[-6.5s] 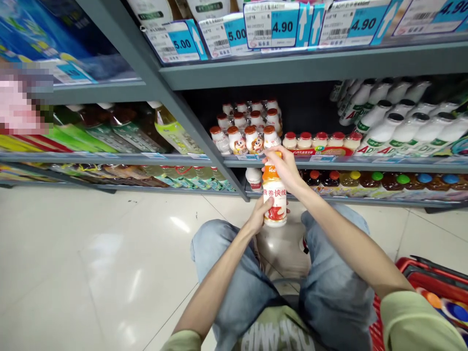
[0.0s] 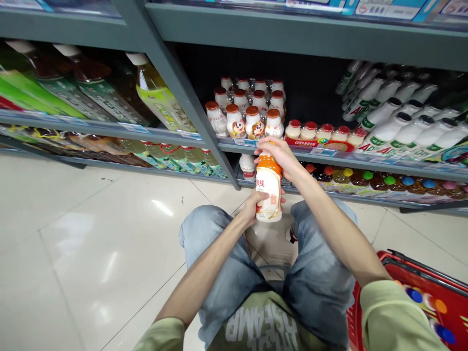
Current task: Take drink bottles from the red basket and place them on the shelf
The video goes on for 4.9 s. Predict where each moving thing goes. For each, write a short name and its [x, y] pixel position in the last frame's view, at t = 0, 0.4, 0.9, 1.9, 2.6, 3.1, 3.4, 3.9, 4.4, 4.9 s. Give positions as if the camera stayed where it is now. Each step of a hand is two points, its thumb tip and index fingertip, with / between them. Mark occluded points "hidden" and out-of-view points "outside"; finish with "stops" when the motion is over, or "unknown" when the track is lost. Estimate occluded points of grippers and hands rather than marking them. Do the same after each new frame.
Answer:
left hand: [269, 197]/[279, 187] [269, 195]/[288, 186] [284, 197]/[284, 183] [287, 202]/[279, 185] [286, 202]/[278, 185] [286, 202]/[278, 185] [286, 202]/[278, 186] [279, 202]/[284, 186] [281, 193]/[280, 179] [282, 190]/[283, 183]

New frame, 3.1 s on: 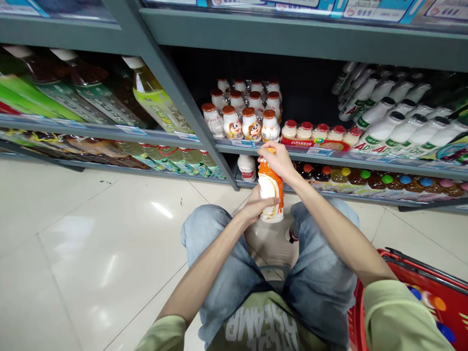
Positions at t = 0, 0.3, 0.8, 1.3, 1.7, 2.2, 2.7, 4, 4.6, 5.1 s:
white drink bottle with orange top: [271, 186] [271, 186] [270, 187] [270, 182] [270, 186] [270, 188] [270, 188] [269, 187] [265, 195] [267, 200]
left hand: [283, 202]/[276, 185] [283, 201]/[276, 185] [276, 202]/[281, 186] [277, 192]/[278, 179] [279, 189]/[280, 182] [264, 177]/[279, 187] [264, 176]/[279, 186] [259, 174]/[279, 183] [254, 184]/[273, 190] [265, 187]/[278, 196]
right hand: [258, 151]/[259, 152] [258, 152]/[259, 153] [255, 150]/[257, 152] [260, 147]/[263, 146] [258, 153]/[260, 151] [256, 146]/[259, 156] [256, 147]/[259, 155] [253, 151]/[261, 153] [251, 163]/[251, 165] [251, 161]/[249, 163]

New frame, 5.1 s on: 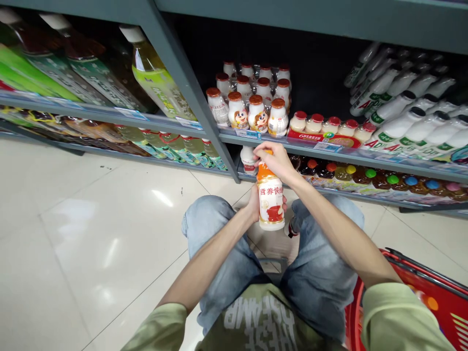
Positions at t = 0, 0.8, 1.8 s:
white drink bottle with orange top: [271, 194] [278, 204] [278, 199]
right hand: [255, 153]/[254, 155] [257, 160]/[256, 165] unknown

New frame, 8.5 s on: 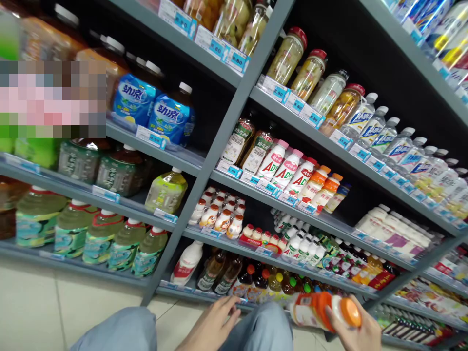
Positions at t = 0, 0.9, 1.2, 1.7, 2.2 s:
white drink bottle with orange top: hidden [240, 258] [248, 263] [239, 264] [235, 269]
left hand: [238, 309]/[242, 304] [227, 280]/[242, 294] [244, 300]/[251, 305] [240, 307]/[227, 267] [236, 289]/[229, 281]

